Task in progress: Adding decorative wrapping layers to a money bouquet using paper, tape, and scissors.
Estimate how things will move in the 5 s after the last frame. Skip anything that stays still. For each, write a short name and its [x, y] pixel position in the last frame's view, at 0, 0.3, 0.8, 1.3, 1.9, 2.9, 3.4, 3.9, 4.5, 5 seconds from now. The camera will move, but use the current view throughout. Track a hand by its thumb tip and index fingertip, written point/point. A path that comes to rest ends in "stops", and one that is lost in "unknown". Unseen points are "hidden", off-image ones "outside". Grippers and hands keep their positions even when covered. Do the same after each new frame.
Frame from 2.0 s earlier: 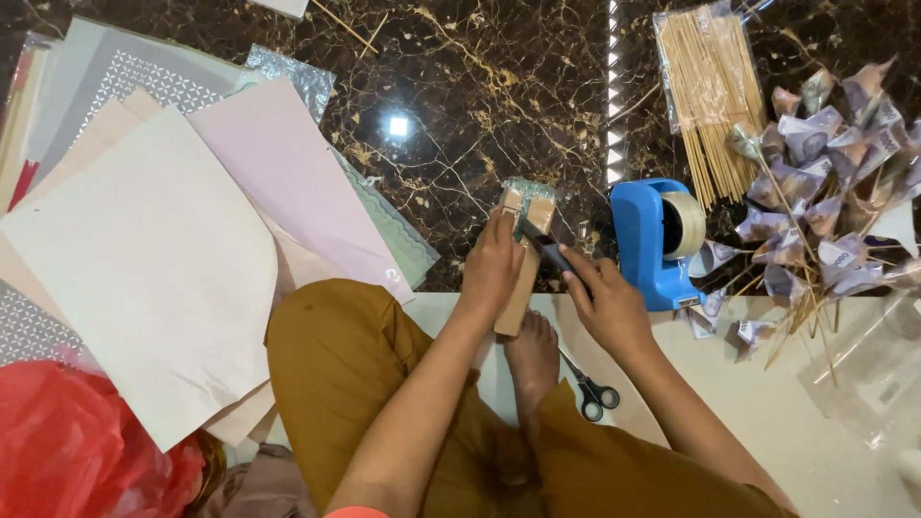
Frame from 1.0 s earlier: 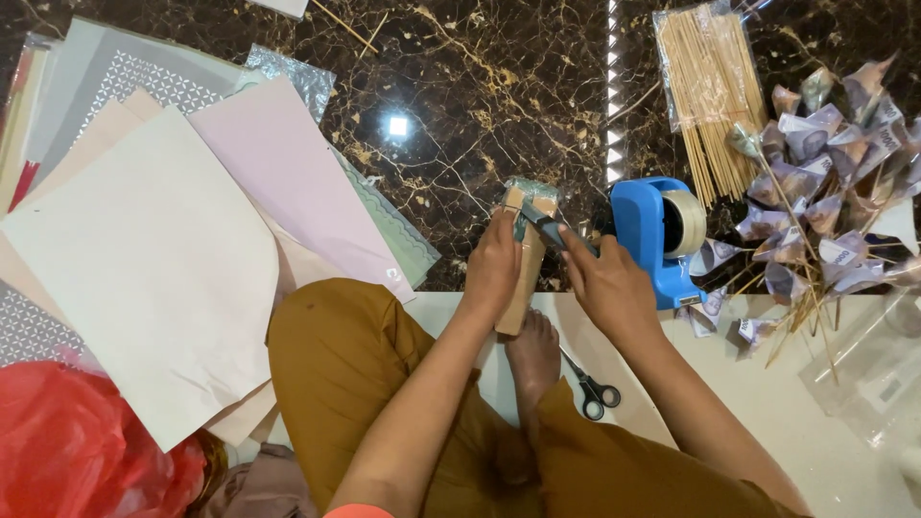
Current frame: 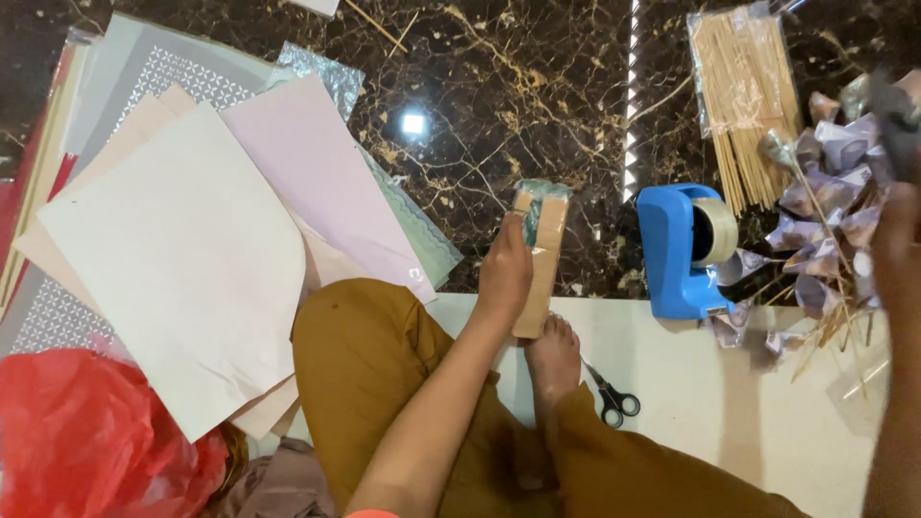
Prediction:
gray-handled knife: [892, 122] [801, 204] [597, 255] [576, 245] [572, 228] [622, 176] [663, 191] [585, 185] [576, 232] [571, 227]
left hand: [526, 240]/[517, 213] [516, 229]/[510, 200] [529, 209]/[527, 200] [531, 211]/[531, 200] [533, 208]/[532, 200] [533, 209]/[532, 199] [526, 211]/[527, 199] stops
right hand: [853, 195]/[871, 159] [814, 233]/[806, 213] [612, 270]/[600, 254] [587, 269]/[584, 241] [593, 246]/[585, 225] [649, 197]/[641, 176] [675, 207]/[663, 206] [551, 224]/[580, 206] [597, 250]/[590, 228] [587, 241]/[582, 215]

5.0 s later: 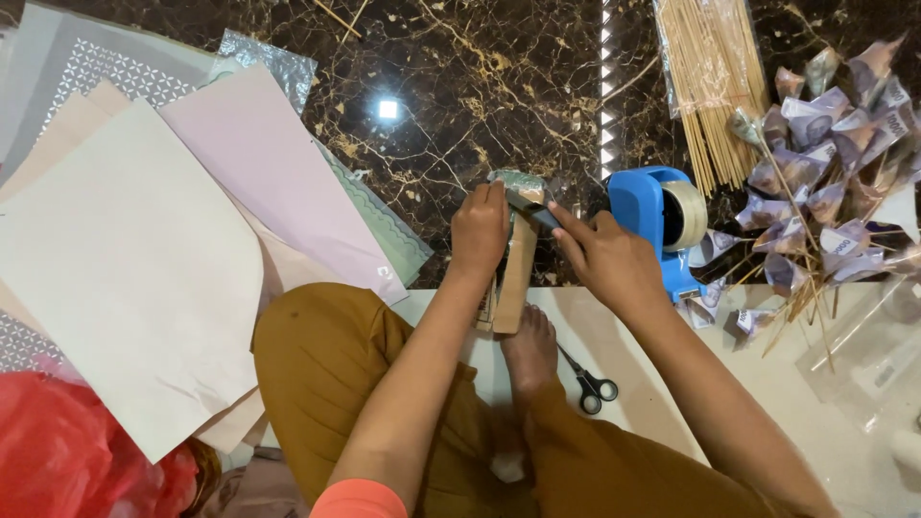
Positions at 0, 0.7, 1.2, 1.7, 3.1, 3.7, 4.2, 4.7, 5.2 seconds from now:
gray-handled knife: [545, 217] [583, 179] [629, 178] [576, 229] [541, 296] [564, 298] [581, 316] [577, 246] [579, 224]
green foam block with cardboard wrap: [515, 252] [515, 253] [509, 252] [507, 248] [533, 214] [533, 213] [534, 212] [523, 214] [509, 221]
left hand: [499, 196]/[497, 184] [496, 196]/[497, 185] [490, 191]/[491, 189] [475, 188]/[479, 184] [513, 216]/[487, 211] [521, 218]/[492, 205] [513, 218]/[489, 206] [489, 221]/[476, 211] [453, 223]/[446, 213]
right hand: [562, 231]/[556, 204] [602, 197]/[599, 162] [626, 197]/[619, 221] [555, 245]/[562, 246] [551, 330]/[545, 282] [577, 321]/[566, 277] [596, 346]/[583, 305] [555, 272]/[592, 258] [570, 250]/[580, 239]

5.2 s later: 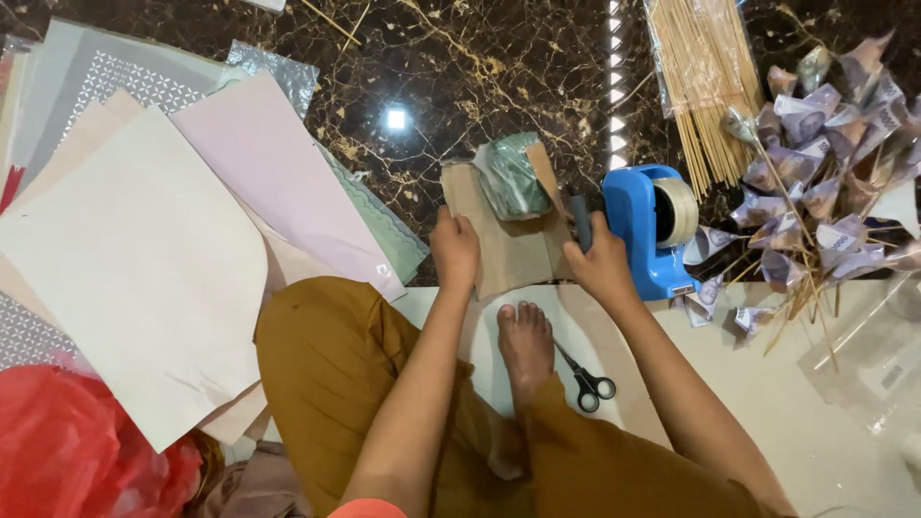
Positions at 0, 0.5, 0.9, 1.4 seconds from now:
gray-handled knife: [580, 219] [598, 240] [606, 244] [598, 248]
green foam block with cardboard wrap: [511, 216] [510, 231] [512, 234] [518, 238]
left hand: [457, 218]/[450, 209] [438, 223]/[429, 216] [435, 233]/[420, 221] [454, 213]/[456, 206]
right hand: [571, 244]/[580, 233] [583, 265]/[585, 254] [583, 274]/[588, 263] [580, 270]/[586, 262]

